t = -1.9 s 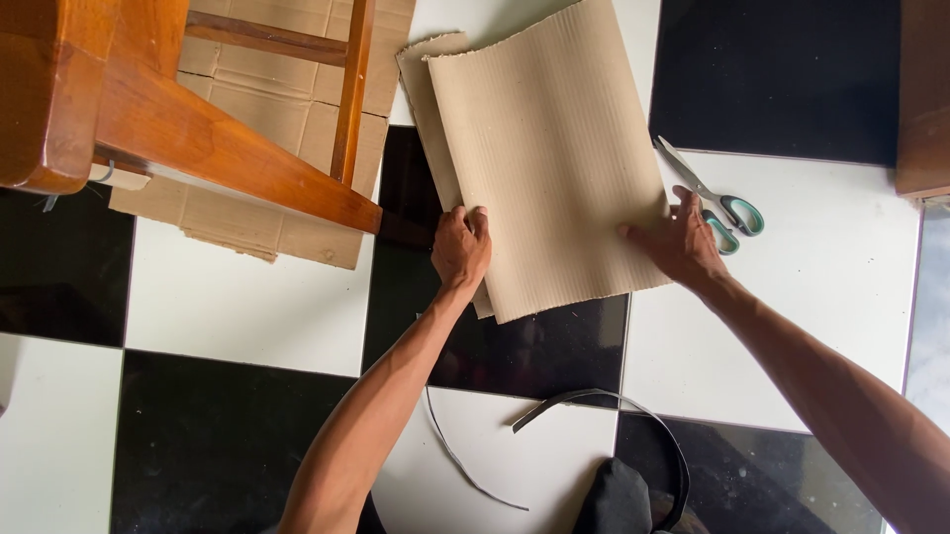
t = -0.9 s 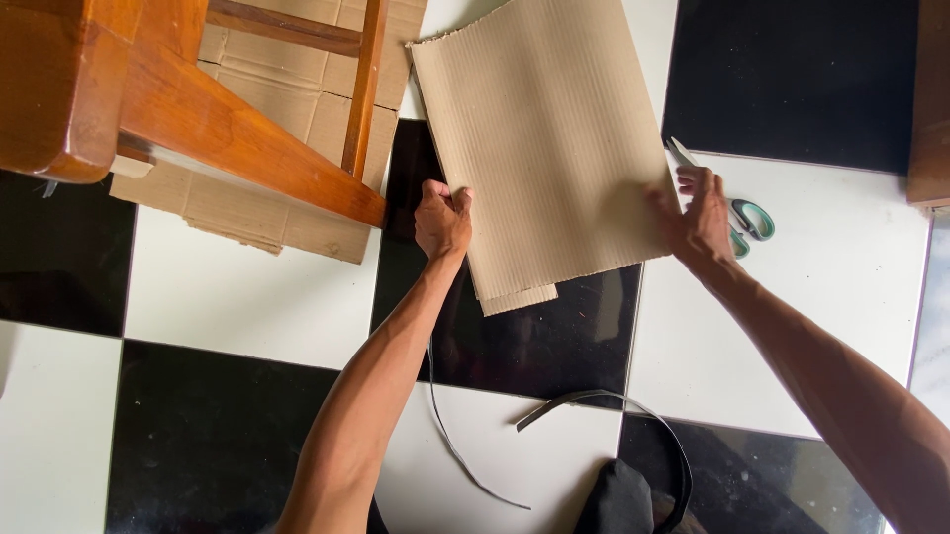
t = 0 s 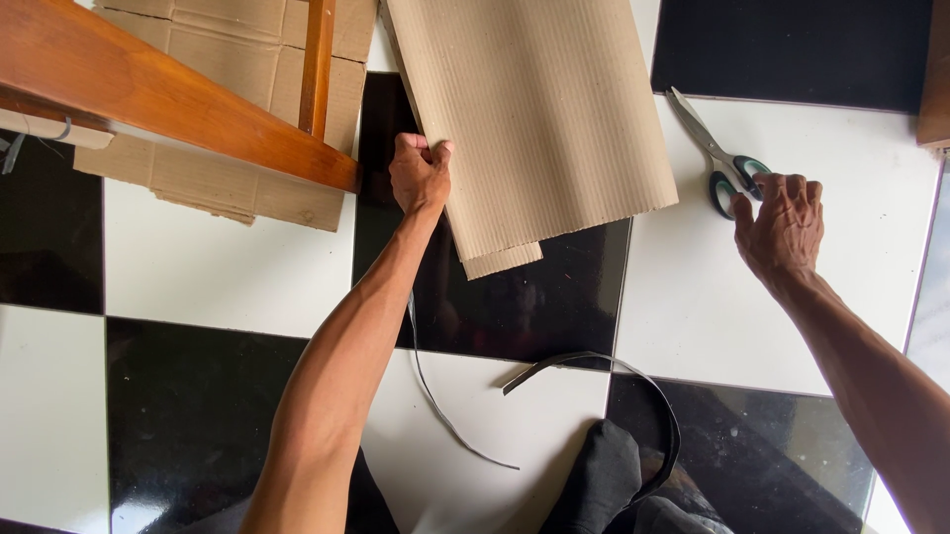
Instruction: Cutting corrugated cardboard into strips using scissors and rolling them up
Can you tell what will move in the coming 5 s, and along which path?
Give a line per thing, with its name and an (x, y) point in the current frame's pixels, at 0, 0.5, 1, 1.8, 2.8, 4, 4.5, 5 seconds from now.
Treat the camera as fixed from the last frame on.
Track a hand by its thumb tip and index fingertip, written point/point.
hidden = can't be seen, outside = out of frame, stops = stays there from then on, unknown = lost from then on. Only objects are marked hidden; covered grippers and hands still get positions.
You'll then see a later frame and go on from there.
green-handled scissors: (721, 160) (719, 238) (581, 324) (558, 282) (556, 275) (553, 271) stops
curved black plastic strap: (643, 377) (643, 377) (623, 376) (613, 370) (622, 360) (626, 361) (627, 362) (634, 353)
right hand: (737, 195)/(758, 180) (697, 266)/(705, 264) (582, 350)/(588, 358) (551, 306)/(564, 315) (550, 304)/(567, 308) (542, 291)/(560, 304) stops

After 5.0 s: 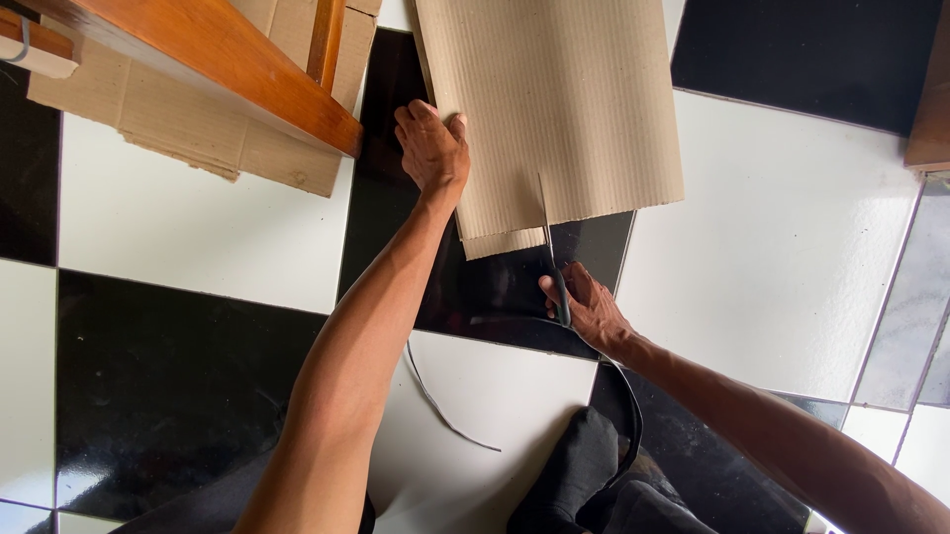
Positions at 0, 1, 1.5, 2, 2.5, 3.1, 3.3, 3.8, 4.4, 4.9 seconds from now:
green-handled scissors: (554, 263) (552, 235) (560, 217) (561, 204) (567, 199) (622, 281) (657, 262) (642, 243) (616, 154) (597, 148)
large corrugated cardboard sheet: (548, 80) (548, 71) (557, 68) (557, 64) (559, 56) (580, 14) outside outside outside outside
left hand: (460, 118)/(435, 116) (465, 117)/(439, 116) (471, 115)/(445, 112) (471, 112)/(446, 110) (487, 123)/(458, 122) (525, 143)/(512, 136) (534, 140)/(519, 123) (524, 123)/(503, 102) stops
right hand: (544, 281)/(555, 295) (542, 260)/(557, 271) (546, 239)/(564, 253) (544, 224)/(562, 240) (549, 214)/(559, 242) (615, 309)/(622, 326) (646, 292)/(640, 310) (653, 265)/(636, 297) (618, 171)/(603, 219) (592, 162)/(587, 204)

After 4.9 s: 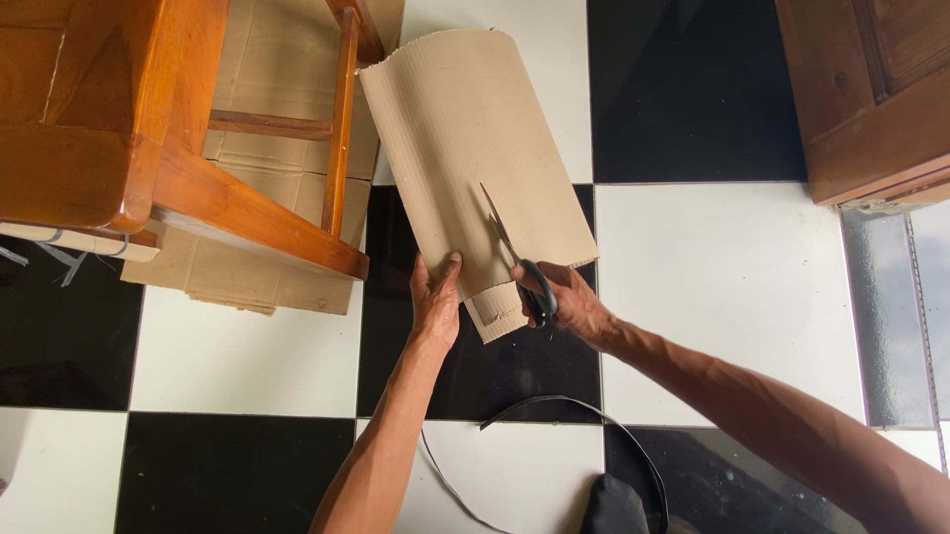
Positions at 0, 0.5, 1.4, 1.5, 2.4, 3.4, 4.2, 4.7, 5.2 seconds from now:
green-handled scissors: (515, 258) (529, 254) (506, 254) (504, 255) (499, 234) (491, 231) (491, 227) (493, 219) (494, 218)
large corrugated cardboard sheet: (475, 157) (499, 154) (503, 154) (502, 153) (493, 147) (481, 147) stops
left hand: (462, 247)/(448, 239) (481, 266)/(481, 274) (483, 250)/(484, 274) (480, 252)/(482, 275) (485, 249)/(489, 264) (481, 248)/(489, 266) (481, 250)/(489, 268) stops
right hand: (510, 269)/(523, 299) (527, 266)/(534, 295) (491, 267)/(499, 287) (489, 267)/(500, 288) (486, 241)/(493, 268) (478, 242)/(491, 262) (477, 243)/(495, 261) (480, 229)/(498, 249) (480, 230)/(496, 248)

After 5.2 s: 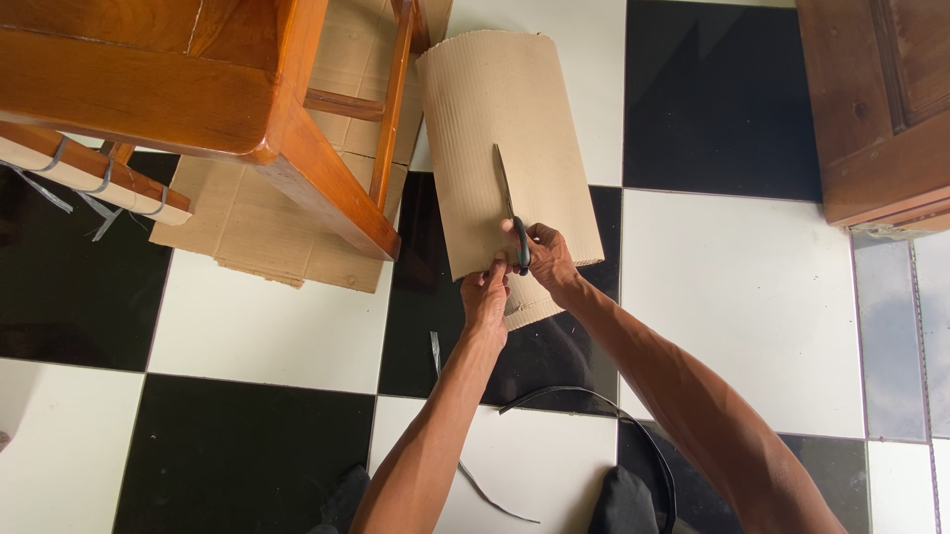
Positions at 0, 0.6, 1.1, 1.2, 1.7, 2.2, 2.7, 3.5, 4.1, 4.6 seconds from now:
green-handled scissors: (514, 214) (514, 207) (515, 202) (514, 202) (512, 194) (513, 185) (510, 176) (508, 172) (505, 159) (507, 154)
left hand: (502, 250)/(507, 269) (505, 255)/(510, 274) (509, 257)/(506, 279) (509, 258)/(506, 279) (512, 261)/(497, 287) (518, 262)/(513, 286) (520, 266)/(526, 285) (523, 275)/(529, 288) (530, 282)/(538, 296) (534, 286)/(542, 302)
right hand: (501, 223)/(512, 244) (504, 218)/(515, 239) (502, 210)/(514, 234) (500, 210)/(514, 233) (500, 203)/(515, 226) (500, 193)/(516, 217) (498, 185)/(514, 211) (494, 180)/(513, 202) (489, 168)/(513, 193) (487, 164)/(508, 186)

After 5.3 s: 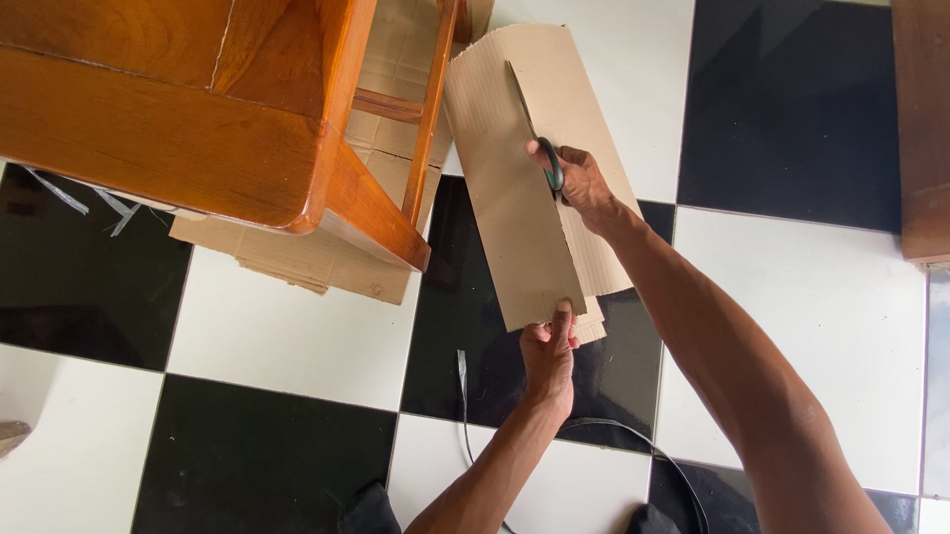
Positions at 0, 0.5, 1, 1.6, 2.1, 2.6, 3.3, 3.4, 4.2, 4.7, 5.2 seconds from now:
green-handled scissors: (536, 136) (533, 133) (530, 125) (528, 108) (524, 104) (520, 103) (521, 101) (522, 100) (519, 91) (517, 89) (614, 74)
large corrugated cardboard sheet: (561, 160) (559, 162) (560, 167) (564, 163) (567, 169) (568, 175) (577, 183) stops
corrugated cardboard strip: hidden hidden hidden hidden hidden (520, 203) (520, 209) (521, 209) (519, 211) (520, 215) (520, 226)
left hand: (564, 301)/(574, 321) (565, 308)/(574, 327) (565, 312)/(574, 329) (570, 316)/(574, 324) (576, 321)/(580, 352) (578, 329)/(585, 360) (581, 336)/(590, 366) (580, 337)/(592, 364) (579, 344)/(589, 364) (581, 350)/(590, 375) (565, 349)/(575, 390)
right hand: (521, 148)/(542, 175) (515, 139)/(538, 165) (509, 131)/(534, 155) (512, 115)/(537, 143) (520, 115)/(538, 143) (517, 114)/(535, 140) (521, 115)/(530, 137) (518, 112)/(532, 137) (523, 105)/(532, 138) (520, 103)/(534, 135) (592, 96)/(628, 109)

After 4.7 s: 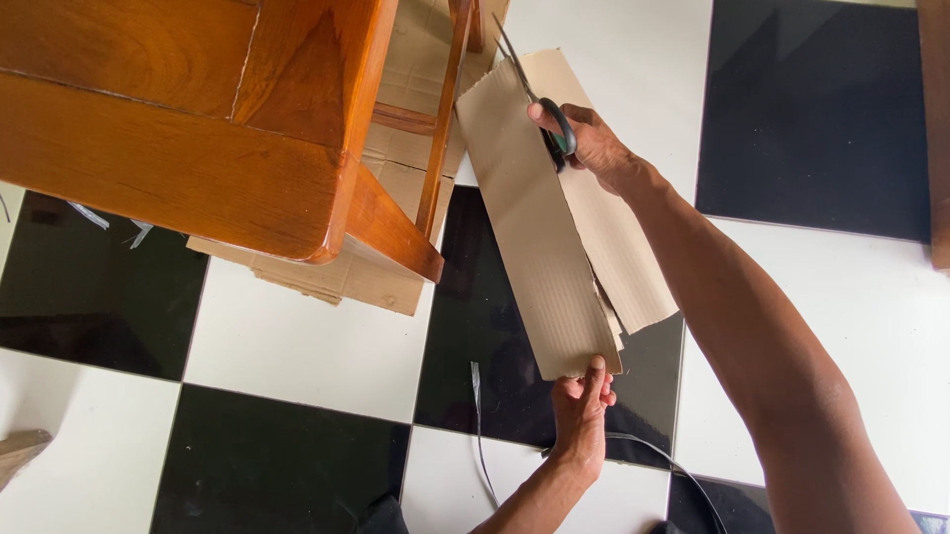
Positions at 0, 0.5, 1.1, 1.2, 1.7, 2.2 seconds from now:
green-handled scissors: (534, 98) (633, 80) (659, 201) (669, 204) (675, 195) (675, 195)
large corrugated cardboard sheet: (598, 197) (598, 197) (598, 197) (598, 197) (597, 172) (605, 177)
corrugated cardboard strip: (537, 223) (537, 233) (484, 227) (483, 225) (494, 202) (497, 207)
left hand: (600, 361)/(609, 385) (583, 358)/(594, 401) (559, 341)/(562, 358) (529, 319)/(533, 340) (526, 286)/(480, 246) (532, 283)/(471, 243)
right hand: (538, 111)/(552, 143) (611, 101)/(648, 115) (656, 229)/(686, 220) (676, 242)/(690, 239) (569, 245)/(609, 204) (570, 271)/(600, 198)

